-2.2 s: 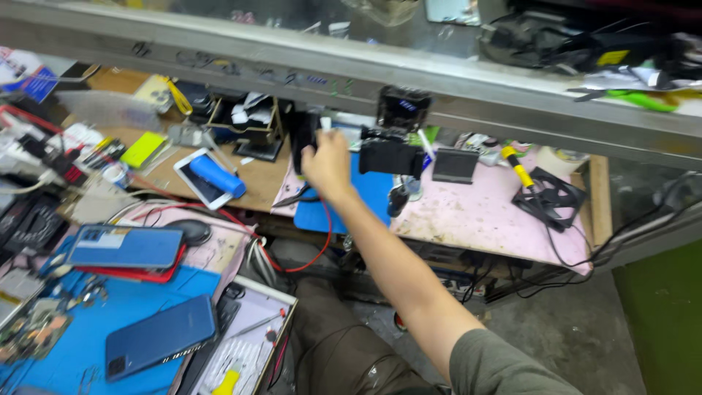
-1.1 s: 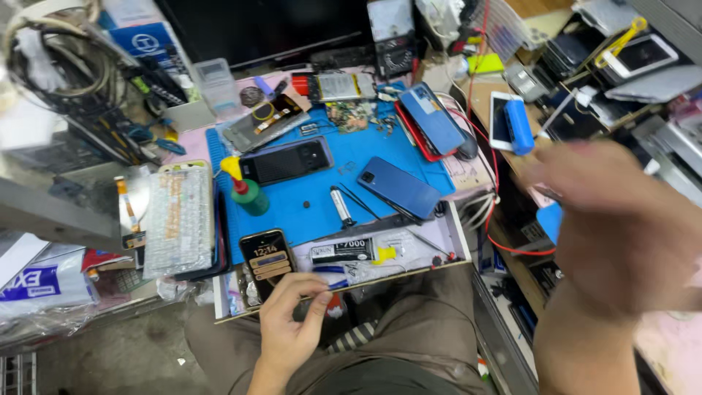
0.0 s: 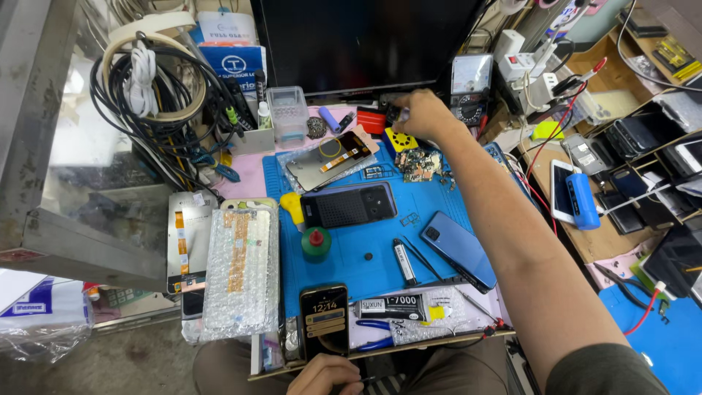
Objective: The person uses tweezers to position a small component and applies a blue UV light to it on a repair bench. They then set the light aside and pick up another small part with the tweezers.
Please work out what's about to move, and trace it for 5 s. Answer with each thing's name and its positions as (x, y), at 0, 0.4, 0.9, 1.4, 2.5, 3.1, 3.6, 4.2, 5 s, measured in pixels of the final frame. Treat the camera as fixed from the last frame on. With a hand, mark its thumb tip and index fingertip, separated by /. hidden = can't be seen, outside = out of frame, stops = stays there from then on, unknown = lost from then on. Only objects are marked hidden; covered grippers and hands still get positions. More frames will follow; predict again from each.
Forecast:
blue and yellow UV lamp: (401, 139) (389, 136) (423, 103) (500, 249) (499, 371) (495, 373) (483, 372) (477, 375) (472, 378)
tiny phone component: hidden hidden hidden hidden (479, 369) (478, 374) (471, 373) (464, 374) (458, 376)
left hand: (363, 377)/(352, 379) (368, 386)/(359, 386) (369, 380)/(361, 377) (402, 375)/(397, 370) (470, 375)/(473, 368) (469, 375)/(470, 369) (465, 372)/(464, 365) (460, 374)/(458, 369) (456, 379)/(454, 374)
right hand: (394, 128)/(391, 97) (379, 152)/(408, 117) (422, 111)/(450, 79) (472, 271)/(531, 236) outside/(517, 353) outside/(500, 351) outside/(490, 354) outside/(484, 361) outside/(479, 362)

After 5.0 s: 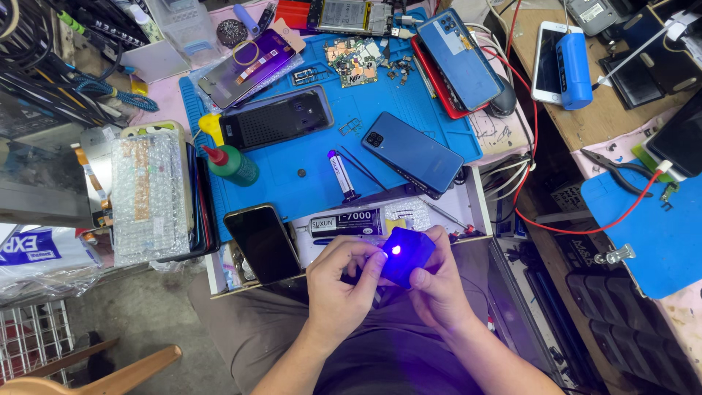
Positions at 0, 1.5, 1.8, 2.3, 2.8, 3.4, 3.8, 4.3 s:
left hand: (383, 256)/(380, 252) (384, 264)/(379, 259) (384, 265)/(381, 260) (383, 263)/(380, 261) (385, 264)/(382, 262) (384, 264)/(381, 262) (377, 265)/(374, 261) (372, 265)/(369, 262)
right hand: (419, 271)/(421, 241) (422, 278)/(422, 243) (420, 280)/(423, 242) (417, 282)/(423, 243) (417, 282)/(422, 244) (416, 281)/(425, 246) (412, 282)/(419, 244) (407, 281)/(417, 243)

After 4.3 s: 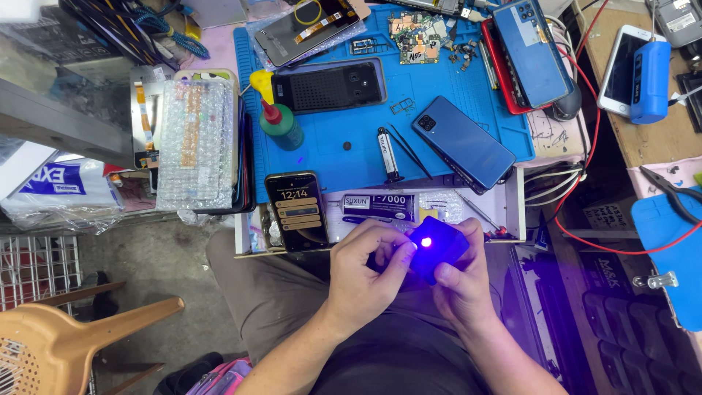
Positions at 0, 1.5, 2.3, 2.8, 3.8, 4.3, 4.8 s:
blue and yellow UV lamp: (437, 248) (441, 254) (463, 260) (468, 250) (541, 144) (553, 144) (553, 144)
tiny phone component: (415, 246) (416, 253) (435, 258) (421, 256) (425, 258) (446, 281) (449, 305)
left hand: (409, 247)/(407, 243) (409, 254)/(406, 248) (429, 259)/(426, 254) (417, 257)/(415, 251) (418, 263)/(414, 259) (436, 281)/(434, 276) (443, 308)/(438, 301)
right hand: (442, 268)/(453, 232) (435, 281)/(455, 239) (450, 286)/(475, 246) (457, 274)/(481, 236) (531, 166)/(542, 139) (466, 274)/(473, 267) (459, 302)/(465, 300)

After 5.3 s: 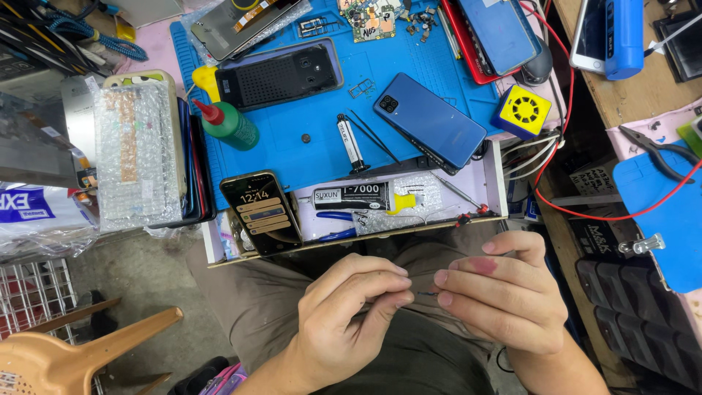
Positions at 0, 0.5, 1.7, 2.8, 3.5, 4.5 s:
black tweezers: (375, 137) (375, 137) (375, 137) (343, 124) (385, 226) (390, 162)
black syringe with white label: (350, 143) (350, 143) (332, 144) (322, 229) (335, 228) (334, 228)
left hand: (407, 291)/(401, 278) (412, 294)/(412, 282) (321, 233)/(316, 217) (334, 229)/(323, 208) (334, 232)/(332, 203) (333, 235)/(330, 206)
right hand: (439, 294)/(445, 292) (424, 303)/(429, 297) (347, 160)/(354, 148) (358, 144)/(360, 117) (404, 229)/(399, 215) (406, 175)/(402, 162)

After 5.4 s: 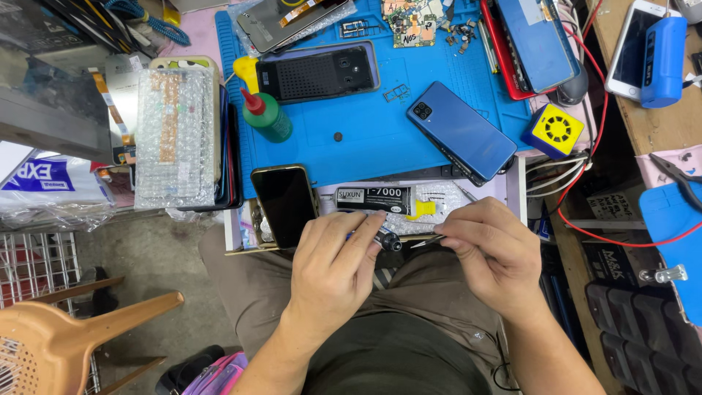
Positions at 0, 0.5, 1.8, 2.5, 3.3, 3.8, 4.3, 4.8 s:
black tweezers: (431, 240) (429, 249) (465, 216) (457, 220) (446, 252) (455, 265) (447, 267) (447, 267)
black syringe with white label: (383, 238) (387, 241) (377, 132) (417, 151) stops
tiny phone component: hidden hidden hidden hidden (419, 255) (430, 273) (432, 283) (433, 284)
left hand: (377, 246)/(379, 215) (372, 244)/(380, 214) (384, 142)/(370, 129) (390, 209)/(395, 191) (418, 269)/(421, 236) (430, 292)/(428, 255) (441, 302)/(431, 264) (440, 303)/(429, 265)
right hand: (442, 234)/(442, 226) (455, 248)/(446, 237) (471, 218)/(473, 212) (465, 231)/(468, 219) (446, 266)/(456, 253) (447, 266)/(467, 271) stops

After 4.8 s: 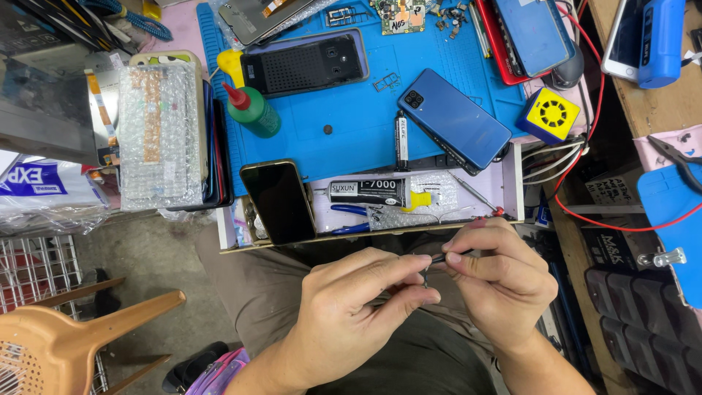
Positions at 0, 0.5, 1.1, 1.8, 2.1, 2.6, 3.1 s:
left hand: (433, 295)/(422, 256) (433, 295)/(424, 256) (425, 292)/(423, 253) (414, 284)/(421, 251) (418, 289)/(425, 255) (422, 289)/(427, 256) (431, 286)/(426, 249)
right hand: (443, 255)/(456, 263) (444, 258)/(460, 261) (443, 256)/(461, 260) (450, 269)/(458, 252) (447, 260)/(451, 252) (441, 265)/(449, 256) (454, 263)/(464, 252)

